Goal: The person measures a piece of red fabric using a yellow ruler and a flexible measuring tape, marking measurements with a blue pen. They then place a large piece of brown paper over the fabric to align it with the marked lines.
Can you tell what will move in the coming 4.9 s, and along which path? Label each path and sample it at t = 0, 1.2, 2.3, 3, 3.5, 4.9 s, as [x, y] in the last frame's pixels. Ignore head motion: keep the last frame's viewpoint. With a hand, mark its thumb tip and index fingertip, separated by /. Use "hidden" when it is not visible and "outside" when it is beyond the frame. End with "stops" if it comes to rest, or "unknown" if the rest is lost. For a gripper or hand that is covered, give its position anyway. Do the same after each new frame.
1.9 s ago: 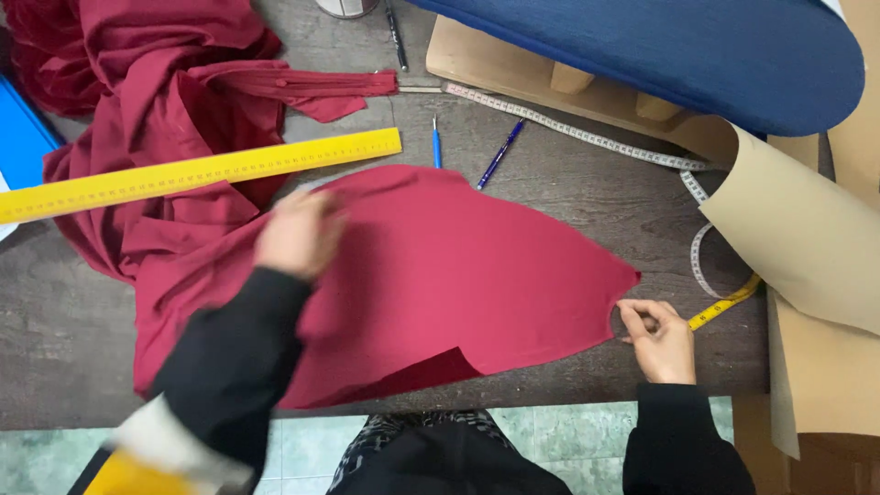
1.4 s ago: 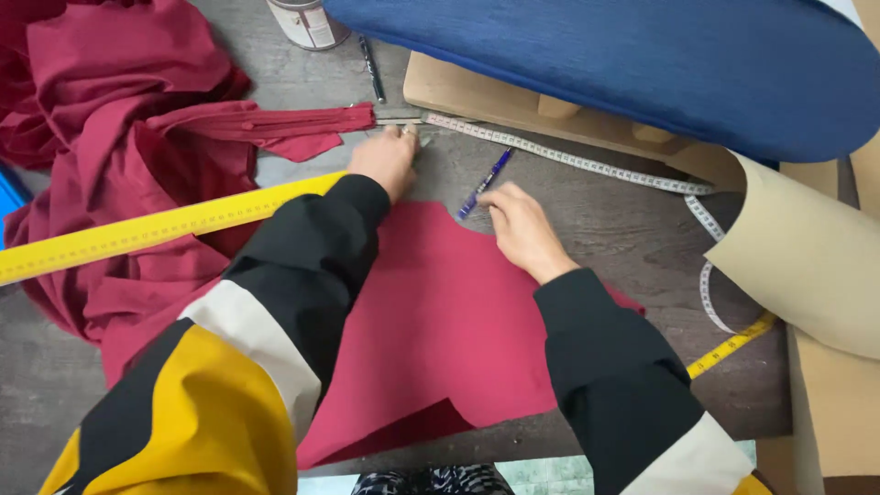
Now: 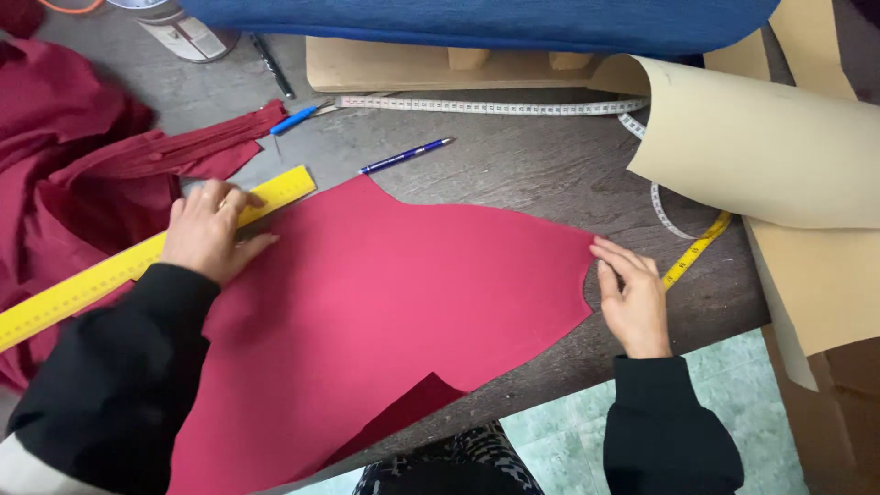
brown paper pattern piece: [777, 148] [777, 148] [745, 193] [420, 249] [306, 368] [340, 347]
cut red fabric piece: [330, 316] [334, 302] [406, 214] stops
long yellow ruler: [131, 264] [173, 215] [123, 265] stops
left hand: [266, 242]/[255, 206] [244, 247]/[240, 241] [544, 241]/[480, 108] [65, 328]/[69, 317] [80, 454]/[84, 478] [338, 209]/[318, 220]
right hand: [603, 264]/[587, 246] [751, 244]/[724, 229] [840, 236]/outside [768, 255]/outside [496, 303]/[481, 306] [553, 311]/[543, 299]

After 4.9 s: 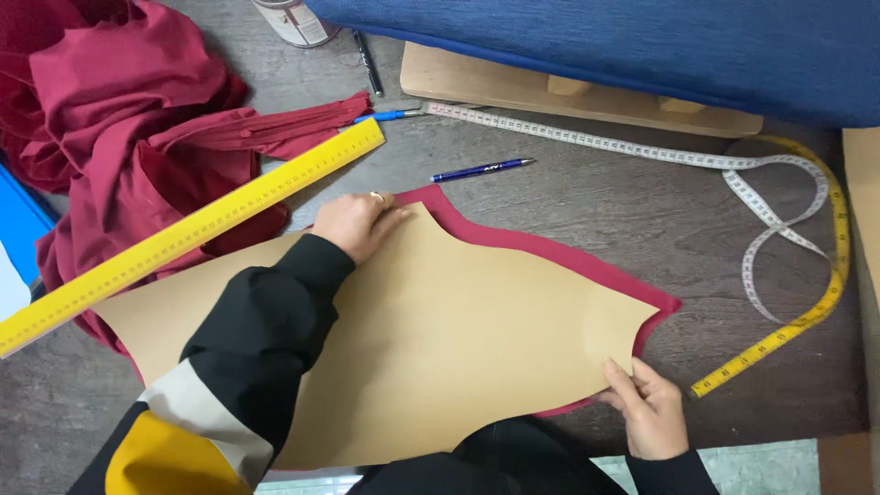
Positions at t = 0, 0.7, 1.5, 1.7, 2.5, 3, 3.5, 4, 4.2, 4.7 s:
brown paper pattern piece: [378, 344] [386, 342] [371, 325] [374, 318] [376, 328] [380, 333] [375, 329] [373, 327] [371, 326] [379, 322]
left hand: [408, 213]/[385, 219] [420, 211]/[403, 216] [417, 211]/[401, 216] [414, 213]/[397, 215] [415, 213]/[400, 216] [416, 210]/[399, 217] [415, 209]/[399, 216] [414, 210]/[398, 217] [413, 211]/[399, 217] [418, 211]/[417, 218]
right hand: [609, 365]/[599, 348] [620, 369]/[617, 360] [606, 367]/[632, 331] [610, 356]/[625, 326] [612, 349]/[628, 318] [616, 343]/[631, 318] [619, 342]/[630, 317] stops

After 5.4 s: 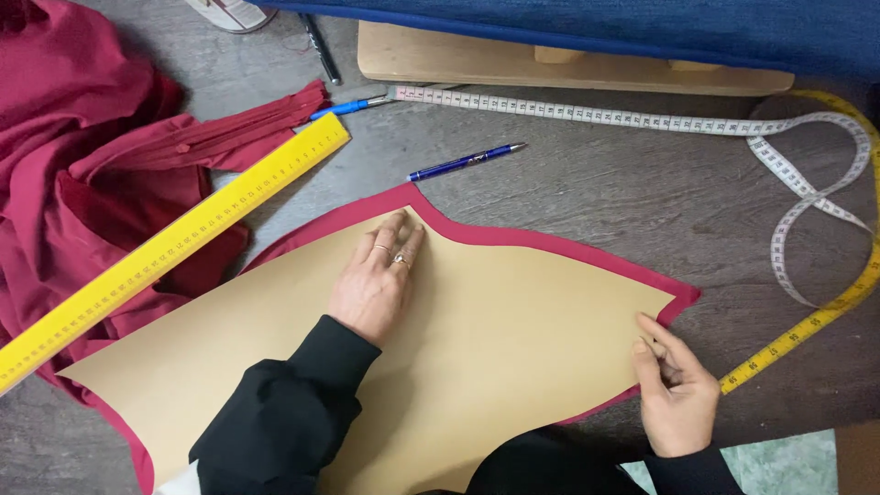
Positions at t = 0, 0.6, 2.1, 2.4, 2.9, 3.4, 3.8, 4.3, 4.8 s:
left hand: [403, 260]/[417, 226] [430, 265]/[424, 223] [452, 308]/[477, 249] [453, 307]/[478, 249] [451, 308]/[478, 251] [454, 307]/[478, 249] [451, 308]/[478, 249] [453, 310]/[479, 250] [459, 307]/[477, 250]
right hand: [639, 345]/[644, 319] [638, 345]/[642, 319] [641, 345]/[643, 314] [642, 345]/[646, 311] [641, 346]/[647, 311] [643, 344]/[653, 308] stops

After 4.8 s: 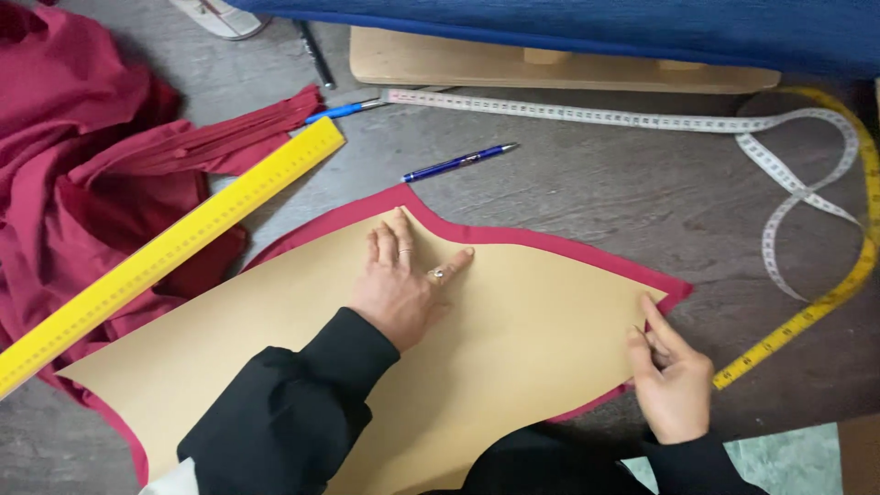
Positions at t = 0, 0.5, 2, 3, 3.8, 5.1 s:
left hand: [452, 306]/[470, 249] [453, 307]/[469, 250] [457, 329]/[481, 245] [463, 351]/[482, 245] stops
right hand: [632, 333]/[644, 300] [634, 335]/[647, 299] [628, 363]/[639, 302] [633, 381]/[638, 306] [655, 352]/[640, 308] [638, 362]/[639, 298]

